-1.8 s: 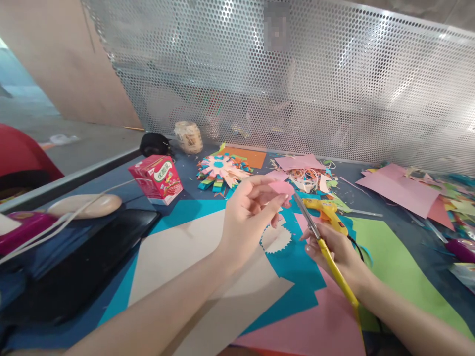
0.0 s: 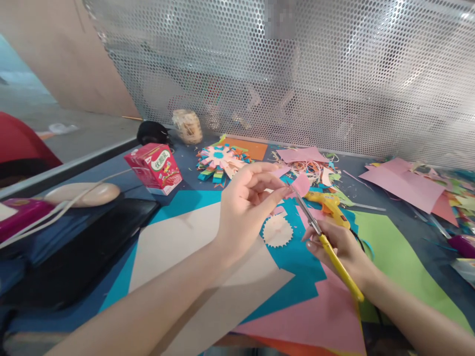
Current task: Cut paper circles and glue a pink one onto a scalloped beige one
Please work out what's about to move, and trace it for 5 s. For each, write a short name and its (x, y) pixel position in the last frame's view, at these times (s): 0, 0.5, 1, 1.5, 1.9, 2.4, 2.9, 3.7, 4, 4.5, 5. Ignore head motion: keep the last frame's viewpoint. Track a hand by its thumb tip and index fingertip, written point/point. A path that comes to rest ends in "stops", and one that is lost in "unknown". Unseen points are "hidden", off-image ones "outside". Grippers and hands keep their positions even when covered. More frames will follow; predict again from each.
small pink paper circle: (300, 186) (300, 187) (301, 184) (292, 190) (290, 195) (291, 196) (293, 191) (293, 190) (295, 192) (293, 201) (294, 195)
left hand: (294, 188)/(279, 173) (296, 190)/(278, 176) (294, 191)/(277, 178) (300, 195)/(285, 180) (310, 200)/(289, 193) (313, 198)/(291, 200) (299, 198)/(290, 195) (301, 195)/(286, 198) (301, 197)/(288, 202) (313, 196)/(289, 217) (306, 189)/(298, 208)

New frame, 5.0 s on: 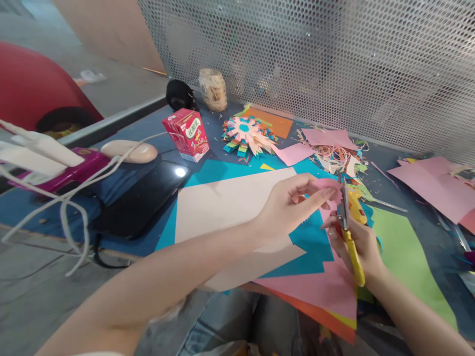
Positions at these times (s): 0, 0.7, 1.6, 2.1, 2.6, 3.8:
yellow-handled scissors: (347, 233) (348, 230) (347, 234) (349, 235) (350, 236) (355, 243)
small pink paper circle: (329, 190) (331, 180) (332, 172) (336, 176) (338, 179) (340, 186)
left hand: (348, 188)/(328, 201) (340, 187)/(317, 177) (325, 182)/(324, 175) (329, 184)/(325, 177) (331, 185)/(331, 181) (326, 196)/(337, 172)

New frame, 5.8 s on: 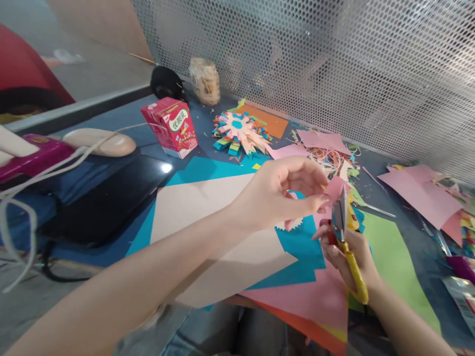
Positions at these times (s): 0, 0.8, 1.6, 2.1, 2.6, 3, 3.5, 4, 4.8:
small pink paper circle: (335, 191) (335, 201) (343, 202) (343, 199) (327, 186) (327, 172) (332, 181) (336, 194) (325, 200)
left hand: (329, 202)/(325, 190) (338, 194)/(324, 219) (357, 207)/(332, 231) (353, 209)/(326, 218) (333, 183)/(321, 188) (325, 179)/(318, 177) (328, 188)/(321, 179) (331, 199)/(327, 199) (331, 207)/(323, 218)
right hand: (321, 245)/(319, 250) (322, 240)/(315, 243) (320, 240)/(325, 250) (320, 237)/(316, 244) (321, 237)/(316, 243) (323, 238)/(315, 239) (324, 239)/(322, 244) stops

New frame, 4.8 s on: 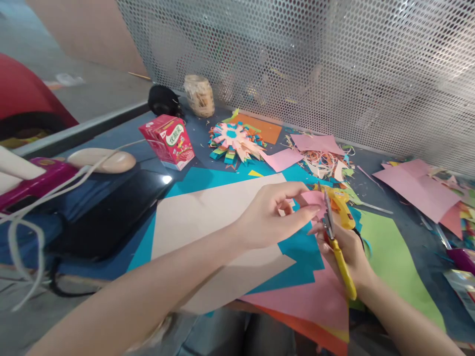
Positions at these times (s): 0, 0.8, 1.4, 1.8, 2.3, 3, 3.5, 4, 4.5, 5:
small pink paper circle: (314, 202) (323, 203) (327, 205) (331, 207) (322, 196) (314, 177) (322, 193) (322, 195) (322, 194) (321, 190)
left hand: (320, 208)/(313, 218) (317, 196)/(316, 210) (322, 206)/(315, 223) (324, 207)/(319, 224) (322, 193)/(317, 201) (313, 185)/(303, 184) (319, 197)/(315, 196) (319, 199)/(318, 199) (319, 199)/(316, 199) (318, 196)/(315, 194)
right hand: (317, 239)/(316, 243) (319, 238)/(313, 242) (318, 240)/(315, 241) (318, 240)/(324, 251) (319, 240)/(313, 242) (324, 241)/(313, 240) (321, 244)/(318, 246) (320, 242)/(317, 246) (322, 242)/(312, 241) (320, 245)/(312, 241)

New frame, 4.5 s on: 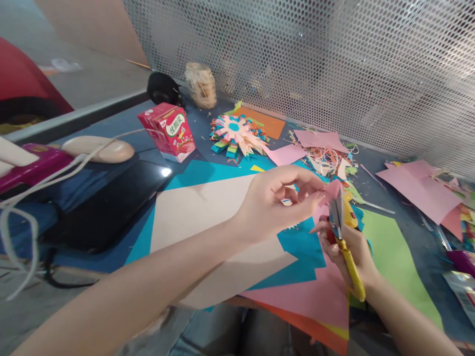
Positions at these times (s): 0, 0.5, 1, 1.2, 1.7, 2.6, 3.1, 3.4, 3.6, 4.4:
small pink paper circle: (331, 191) (330, 187) (332, 189) (331, 189) (328, 188) (331, 203) (330, 191) (326, 181) (319, 175) (323, 183)
left hand: (327, 196)/(324, 196) (327, 193)/(323, 191) (328, 195)/(323, 195) (327, 193)/(323, 195) (326, 195)/(321, 194) (340, 198)/(320, 220) (335, 188)/(329, 212) (317, 180)/(328, 187) (314, 171)/(328, 162) (317, 182)/(318, 175)

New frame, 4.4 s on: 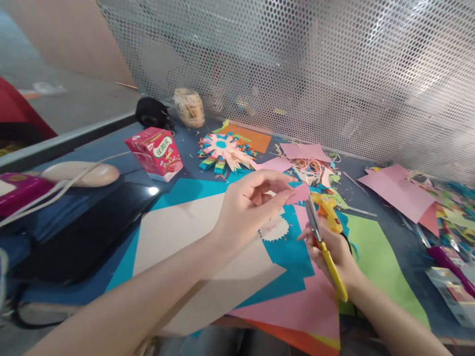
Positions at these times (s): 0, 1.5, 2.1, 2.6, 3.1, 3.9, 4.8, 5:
small pink paper circle: (298, 194) (302, 203) (302, 203) (300, 203) (304, 207) (297, 198) (302, 194) (303, 196)
left hand: (293, 193)/(293, 187) (293, 200)/(300, 193) (291, 200)/(300, 193) (296, 202)/(299, 196) (304, 211)/(298, 209) (308, 202)/(293, 199) (289, 194)/(302, 190) (290, 196)/(300, 184)
right hand: (305, 245)/(300, 244) (311, 255)/(302, 253) (310, 254)/(302, 253) (306, 248)/(302, 250) (307, 247)/(299, 249) (305, 241)/(302, 249) (306, 244)/(302, 245) (308, 244)/(307, 251)

